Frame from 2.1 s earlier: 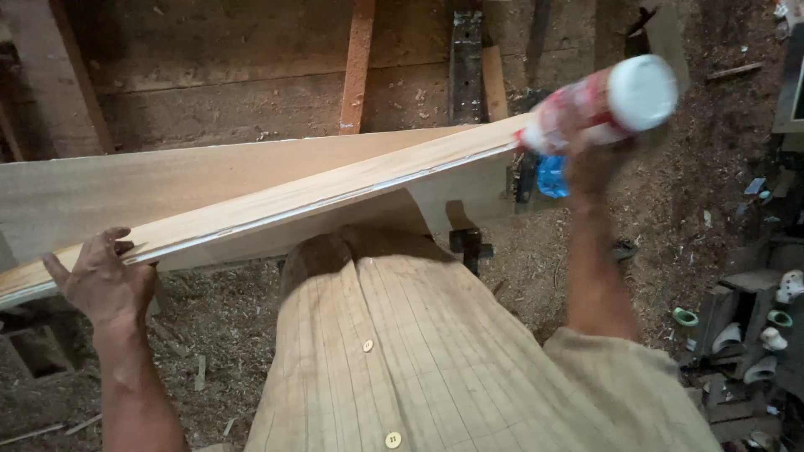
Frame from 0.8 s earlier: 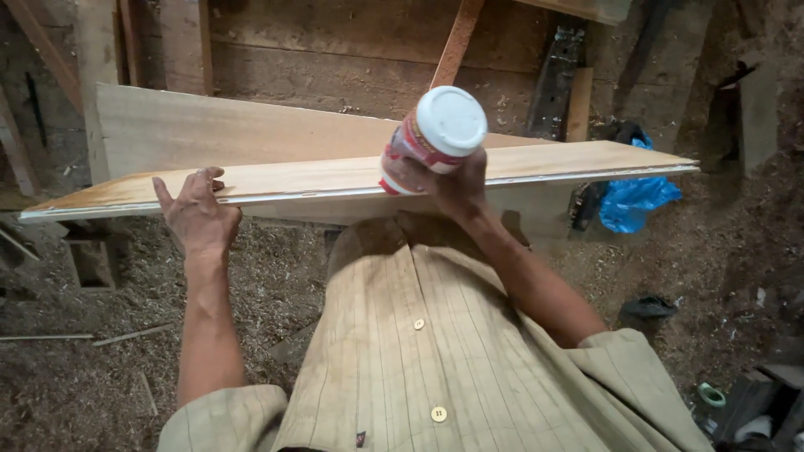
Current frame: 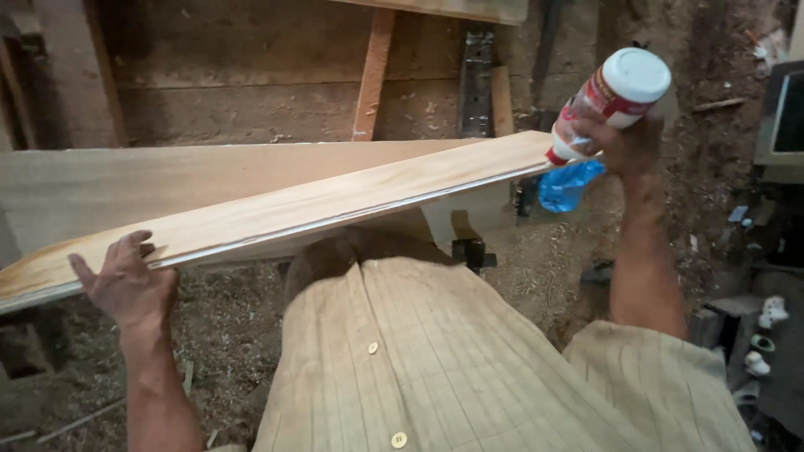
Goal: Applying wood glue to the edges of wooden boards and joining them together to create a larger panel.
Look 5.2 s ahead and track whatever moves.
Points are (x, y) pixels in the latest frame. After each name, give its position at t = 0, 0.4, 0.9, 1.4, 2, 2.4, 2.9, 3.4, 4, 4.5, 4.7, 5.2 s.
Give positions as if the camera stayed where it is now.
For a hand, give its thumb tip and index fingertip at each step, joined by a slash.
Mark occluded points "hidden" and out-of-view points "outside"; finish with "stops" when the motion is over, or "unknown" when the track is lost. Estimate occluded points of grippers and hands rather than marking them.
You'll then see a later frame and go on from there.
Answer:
white glue bottle with red cap and label: (608, 105) (702, 85) (424, 140) (157, 197) outside outside outside outside outside (82, 197) (118, 190) (209, 172)
wide thin pale wooden board: (320, 211) (300, 207) (288, 201) (193, 232) (127, 256) (147, 251) (151, 255) (141, 271) (168, 253) (199, 237) (213, 228) (241, 213)
left hand: (150, 269)/(149, 237) (150, 249)/(159, 226) (141, 234)/(138, 209) outside outside outside outside outside outside outside outside outside
right hand: (590, 119)/(593, 103) (682, 101)/(674, 83) (429, 120)/(420, 117) (153, 183)/(144, 186) outside outside outside outside outside (71, 220)/(65, 174) (101, 209)/(108, 167) (180, 187)/(203, 154)

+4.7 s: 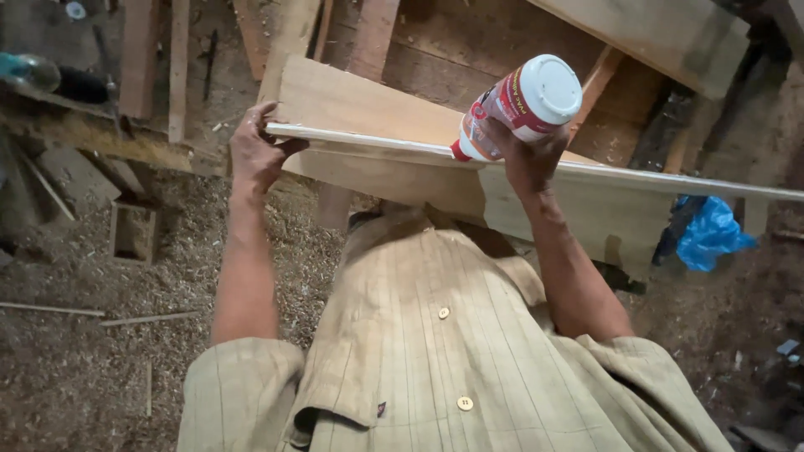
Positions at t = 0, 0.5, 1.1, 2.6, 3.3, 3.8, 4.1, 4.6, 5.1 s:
white glue bottle with red cap and label: (519, 108) (572, 119) (610, 132) (692, 161) (729, 171) (763, 177) (777, 182) (799, 184) outside
wide thin pale wooden board: (502, 168) (512, 166) (520, 166) (545, 176) (548, 172) (546, 170) (543, 171) (530, 171) (535, 176)
left hand: (309, 143)/(271, 102) (309, 145)/(271, 103) (302, 146)/(265, 103) (309, 145)/(299, 116) (353, 150)/(360, 121) (360, 144)/(357, 123) (366, 144)/(358, 120) (359, 149)/(352, 124) (318, 129)/(374, 123)
right hand: (489, 119)/(526, 88) (535, 124)/(576, 105) (572, 133)/(612, 114) (662, 154)/(695, 150) (695, 163)/(738, 160) (735, 169)/(774, 169) (751, 174)/(789, 173) (771, 178)/outside (799, 182)/outside

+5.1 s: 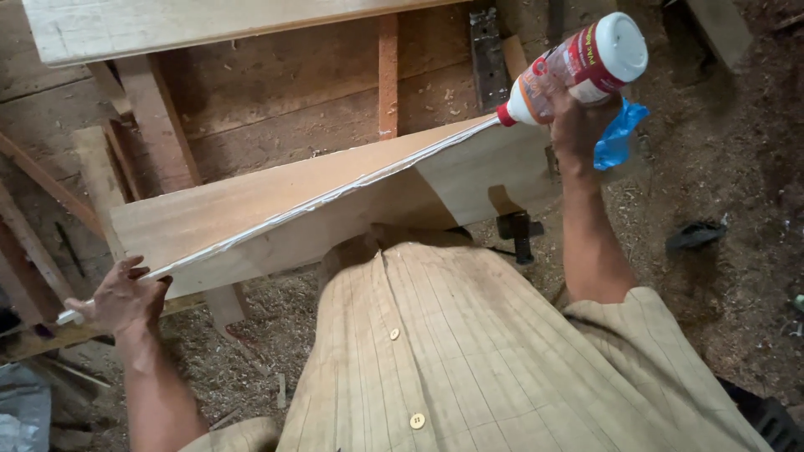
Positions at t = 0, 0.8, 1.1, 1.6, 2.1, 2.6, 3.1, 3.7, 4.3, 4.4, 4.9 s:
white glue bottle with red cap and label: (577, 69) (641, 48) (658, 46) (691, 39) (713, 32) (722, 30) (696, 77) (359, 146) (314, 153) (317, 151) (376, 132)
wide thin pale wooden board: (358, 185) (360, 185) (362, 186) (362, 187) (362, 185) (363, 187) (358, 187) (311, 195) (305, 197) (306, 197) (312, 198)
left hand: (64, 302)/(138, 252) (162, 266)/(132, 251) (161, 279)/(140, 264) (159, 280)/(139, 262) (158, 280)/(138, 264) (153, 287)/(140, 267) (158, 270)/(151, 262) (148, 268)/(144, 245) (144, 268)/(142, 241) (142, 269)/(142, 241) (143, 275)/(142, 242)
right hand: (542, 73)/(584, 55) (607, 49)/(657, 35) (621, 47)/(672, 32) (657, 34)/(714, 20) (681, 28)/(722, 18) (713, 17)/(743, 10) (714, 67)/(713, 51) (336, 152)/(362, 132) (289, 164)/(310, 140) (292, 162)/(312, 139) (353, 140)/(373, 118)

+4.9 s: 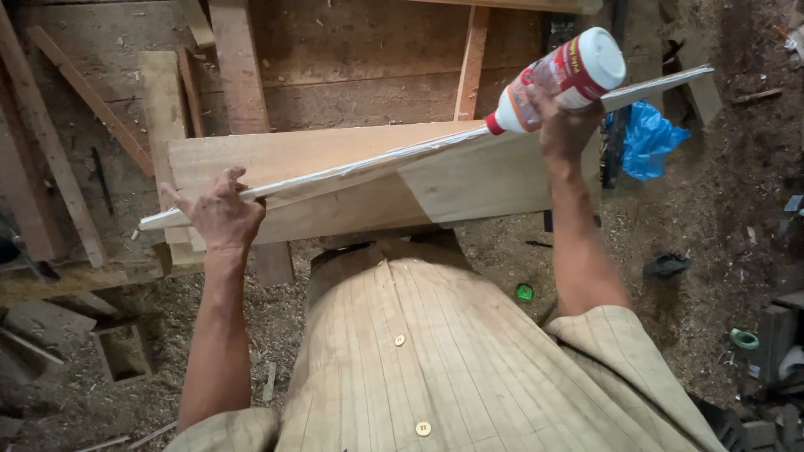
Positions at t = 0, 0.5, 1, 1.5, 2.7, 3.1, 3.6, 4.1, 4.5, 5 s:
white glue bottle with red cap and label: (560, 82) (620, 78) (523, 90) (436, 105) (269, 130) (270, 141) (320, 126) (371, 111) (287, 128) (215, 140)
wide thin pale wooden board: (427, 152) (426, 155) (418, 154) (403, 160) (358, 198) (355, 199) (359, 194) (352, 192) (345, 193) (339, 198)
left hand: (240, 204)/(244, 170) (240, 203)/(245, 170) (250, 197)/(246, 171) (256, 200)/(247, 169) (211, 225)/(138, 208) (218, 229)/(144, 209) (217, 226)/(144, 205) (214, 222)/(143, 202) (216, 222)/(142, 204) (222, 217)/(149, 200)
right hand: (531, 87)/(561, 68) (593, 80)/(624, 64) (491, 93)/(525, 76) (407, 116)/(433, 90) (251, 153)/(265, 115) (254, 162)/(266, 121) (302, 146)/(322, 108) (352, 128)/(374, 89) (275, 149)/(288, 112) (203, 165)/(221, 121)

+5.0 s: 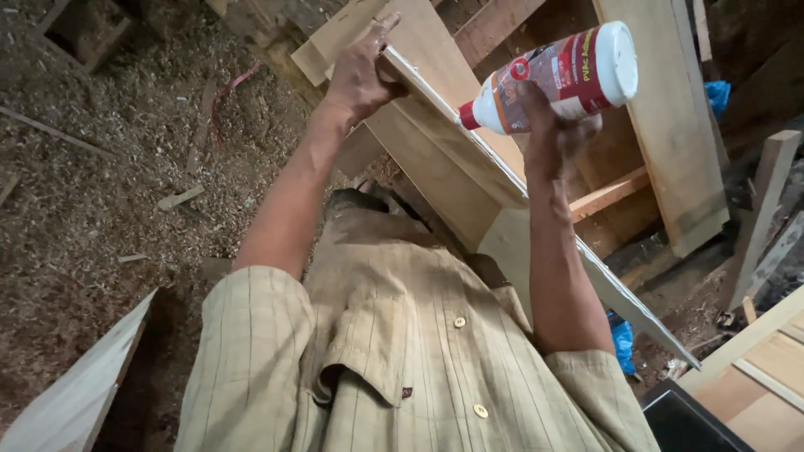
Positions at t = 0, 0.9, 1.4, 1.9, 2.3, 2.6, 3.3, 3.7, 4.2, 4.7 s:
white glue bottle with red cap and label: (553, 80) outside (511, 28) (559, 91) (585, 125) (603, 157) (635, 212) (649, 235) (671, 272) (654, 398)
wide thin pale wooden board: (505, 193) (496, 177) (500, 184) (512, 194) (518, 197) (520, 197) (537, 208) (551, 221) (571, 242) (571, 251)
left hand: (413, 93)/(394, 11) (412, 88)/(388, 9) (412, 90)/(392, 7) (413, 90)/(394, 8) (417, 89)/(398, 9) (413, 90)/(395, 8) (413, 83)/(397, 5) (413, 88)/(400, 7) (444, 132)/(481, 106) (519, 209)/(554, 196)
right hand: (523, 82)/(571, 75) outside (474, 30)/(515, 16) (527, 90)/(577, 86) (555, 121)/(605, 121) (577, 149)/(624, 153) (615, 202)/(647, 204) (630, 222)/(671, 233) (646, 255)/(686, 266) (671, 404)/(661, 393)

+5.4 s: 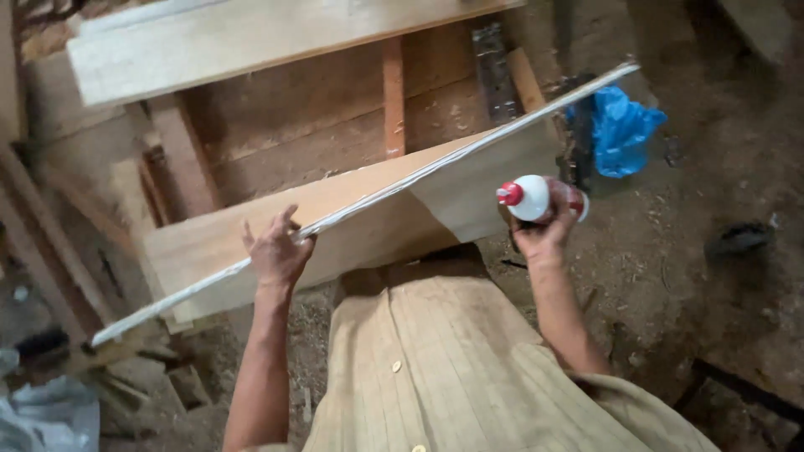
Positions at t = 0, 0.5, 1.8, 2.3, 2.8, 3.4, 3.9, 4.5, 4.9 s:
white glue bottle with red cap and label: (545, 200) (550, 195) (540, 201) (505, 199) (463, 215) (423, 178) (431, 160) (465, 196) (378, 243)
wide thin pale wooden board: (389, 191) (388, 185) (371, 192) (353, 169) (333, 137) (316, 136) stops
narrower pale wooden plank: (295, 35) (295, 35) (295, 35) (295, 35) (295, 35) (295, 35) (236, 31) (344, 182) (314, 193)
left hand: (311, 239)/(296, 205) (309, 231)/(294, 200) (306, 227)/(293, 192) (296, 169)/(273, 142) (293, 109)/(289, 109) (246, 58)/(253, 76) (199, 53)/(205, 54) (306, 221)/(312, 225) (390, 265)/(361, 231)
right hand: (551, 184)/(544, 185) (555, 175)/(549, 178) (551, 185)/(538, 191) (513, 184)/(506, 188) (470, 202)/(464, 202) (430, 164)/(428, 169) (435, 150)/(438, 151) (471, 180)/(467, 188) (384, 218)/(379, 227)

